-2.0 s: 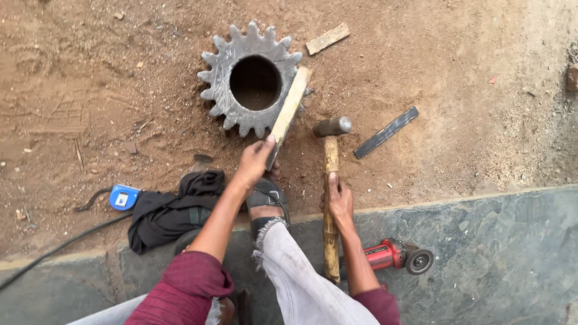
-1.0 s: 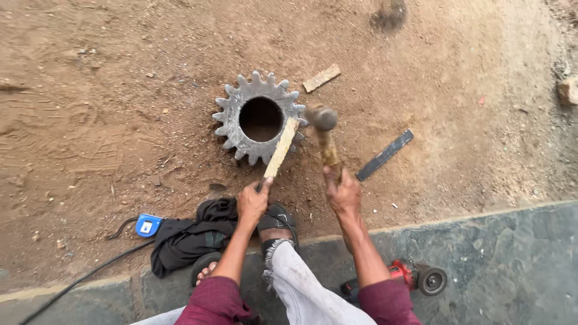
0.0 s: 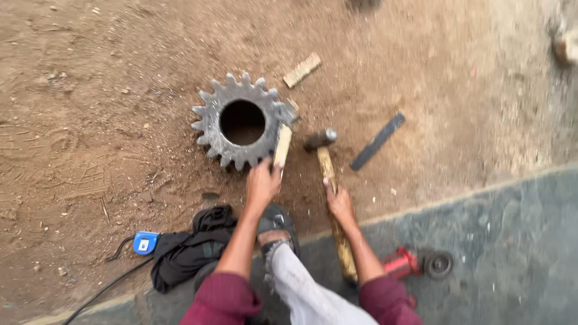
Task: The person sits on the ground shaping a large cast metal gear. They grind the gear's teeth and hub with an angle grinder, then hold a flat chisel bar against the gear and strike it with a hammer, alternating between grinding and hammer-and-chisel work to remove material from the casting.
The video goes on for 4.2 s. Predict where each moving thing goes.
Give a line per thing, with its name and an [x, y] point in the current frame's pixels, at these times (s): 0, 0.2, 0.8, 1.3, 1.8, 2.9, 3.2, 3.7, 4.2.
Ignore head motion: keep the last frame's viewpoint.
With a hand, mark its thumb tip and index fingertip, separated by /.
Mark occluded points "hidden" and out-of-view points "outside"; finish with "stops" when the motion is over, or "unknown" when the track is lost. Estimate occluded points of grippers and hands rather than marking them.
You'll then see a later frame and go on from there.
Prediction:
cream-painted long flat metal bar: [281, 152] [288, 147] [297, 135] [282, 143] [277, 138] [272, 145] [272, 145] [299, 140] [308, 131]
wooden-handled hammer: [331, 191] [331, 190] [338, 192] [338, 193] [356, 158] [319, 151] [320, 143] [342, 203] [347, 206]
left hand: [284, 158]/[276, 159] [282, 163]/[288, 166] [286, 134]/[304, 146] [283, 155]/[301, 171] [271, 164]/[279, 180] [269, 163]/[273, 173] [268, 166]/[277, 175] [288, 140]/[310, 147] [304, 140]/[327, 152]
right hand: [319, 177]/[327, 173] [324, 176]/[330, 188] [329, 173]/[333, 187] [329, 175]/[332, 191] [357, 194]/[343, 191] [311, 153]/[323, 170] [312, 140]/[327, 153] [333, 188]/[341, 207] [339, 191]/[347, 201]

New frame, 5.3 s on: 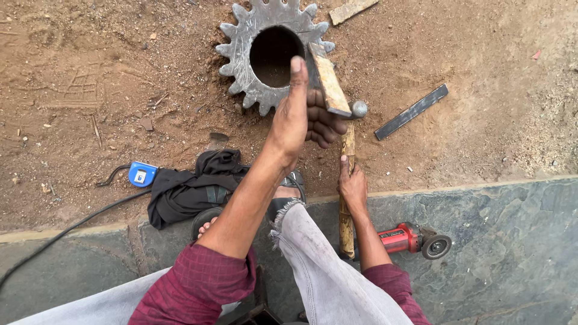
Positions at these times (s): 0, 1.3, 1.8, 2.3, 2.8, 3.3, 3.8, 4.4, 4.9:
cream-painted long flat metal bar: [328, 79] [304, 70] [293, 74] [282, 78] [302, 90] [309, 72] [300, 88] [285, 86] [294, 73]
wooden-handled hammer: [347, 167] [388, 140] [352, 115] [339, 115] [348, 168] [347, 172] [344, 172] [329, 124] [345, 125]
left hand: [292, 70]/[336, 114] [275, 103]/[275, 100] [279, 112]/[278, 106] [265, 117]/[265, 113] [297, 99]/[310, 108] [266, 74]/[314, 99] [290, 107]/[307, 109] [267, 117]/[265, 108] [262, 111]/[258, 96]
right hand: [342, 153]/[348, 165] [372, 174]/[372, 165] [342, 136]/[351, 135] [332, 132]/[346, 131] [343, 157]/[342, 176] [339, 164]/[348, 176] [339, 163]/[344, 176] [325, 142]/[337, 137] [340, 133]/[359, 122]

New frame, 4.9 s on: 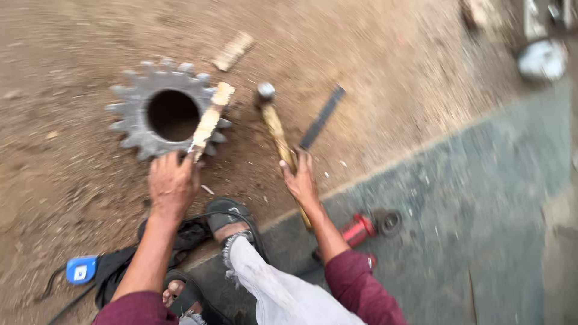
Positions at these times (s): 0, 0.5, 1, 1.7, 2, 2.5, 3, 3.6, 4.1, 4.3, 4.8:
cream-painted long flat metal bar: [208, 124] [209, 130] [210, 139] [210, 139] [210, 139] [210, 139] [221, 145] [220, 145] [218, 142] [214, 145] [211, 148]
wooden-handled hammer: [284, 149] [291, 153] [284, 162] [261, 103] stops
red and black angle grinder: [355, 232] [358, 235] [364, 238] [379, 164] [325, 169] [329, 139] [279, 144] [254, 140] [274, 140] [254, 138] [239, 143]
left hand: [201, 165]/[192, 153] [188, 163]/[183, 151] [311, 183]/[296, 178] [359, 223]/[340, 181] [324, 221]/[295, 186] [258, 161]/[224, 144] [223, 165]/[206, 176] [222, 160]/[214, 171] [217, 161]/[209, 172] [213, 163]/[203, 169] [210, 161]/[201, 166]
right hand: [281, 158]/[295, 142] [358, 226]/[360, 242] [360, 221]/[362, 223] [399, 163]/[367, 144] [344, 144]/[319, 139] [325, 132]/[342, 113] [284, 140]/[304, 125] [264, 144]/[282, 121] [276, 142]/[297, 123] [262, 146]/[280, 117] [252, 148]/[257, 121]

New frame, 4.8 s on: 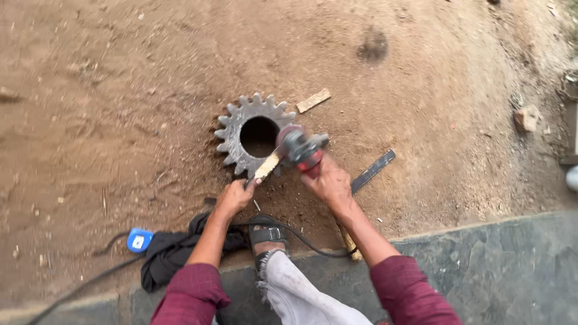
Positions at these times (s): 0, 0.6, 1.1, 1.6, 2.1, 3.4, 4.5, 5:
red and black angle grinder: [310, 163] [312, 170] [310, 170] [314, 168] [314, 170] [319, 172] [309, 178] [313, 171]
right hand: [300, 176]/[311, 154] [303, 183]/[323, 156] [303, 183]/[322, 162] [307, 180]/[327, 163] [306, 182]/[329, 163] [313, 189]/[327, 171] [304, 192]/[320, 169] [304, 184]/[324, 169]

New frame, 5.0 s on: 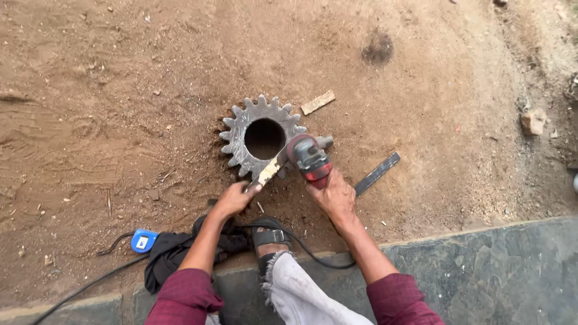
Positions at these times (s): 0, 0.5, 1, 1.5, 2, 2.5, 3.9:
red and black angle grinder: [317, 172] [311, 176] [299, 185] [316, 180] [305, 180] [310, 174] [305, 176]
right hand: [308, 186]/[328, 171] [303, 193]/[323, 171] [297, 199]/[311, 175] [310, 196]/[327, 180] [302, 194]/[317, 174] [306, 191]/[324, 173] [303, 191]/[321, 181]

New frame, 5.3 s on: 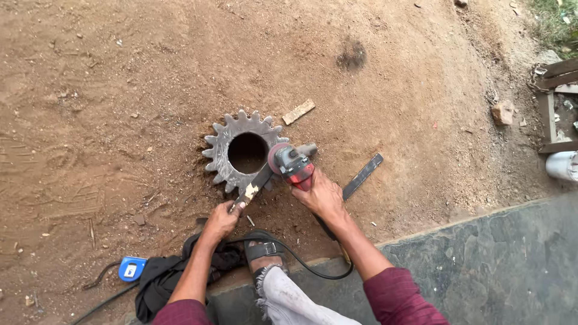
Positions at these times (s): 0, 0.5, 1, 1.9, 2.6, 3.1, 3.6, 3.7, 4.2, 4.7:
cream-painted long flat metal bar: [256, 183] [267, 182] [274, 175] [271, 177] [270, 177] [268, 174] [263, 177] [268, 175] [263, 181] [264, 179]
red and black angle grinder: [302, 174] [327, 179] [311, 185] [294, 192] [298, 189] [298, 181] [292, 190] [299, 183] [289, 193] [289, 183]
left hand: [245, 202]/[238, 199] [254, 198]/[254, 205] [255, 198]/[251, 200] [260, 192]/[255, 197] [259, 192]/[253, 191] [256, 189]/[250, 190] [255, 190]/[248, 188] [254, 189]/[248, 189] [255, 188]/[247, 188] [256, 191]/[250, 193]
right hand: [295, 193]/[314, 175] [317, 192]/[339, 175] [305, 203]/[323, 184] [293, 207]/[308, 183] [292, 199]/[317, 173] [294, 196]/[311, 175] [289, 200]/[306, 181] [288, 196]/[310, 178] [285, 201]/[302, 185] [289, 194]/[305, 182]

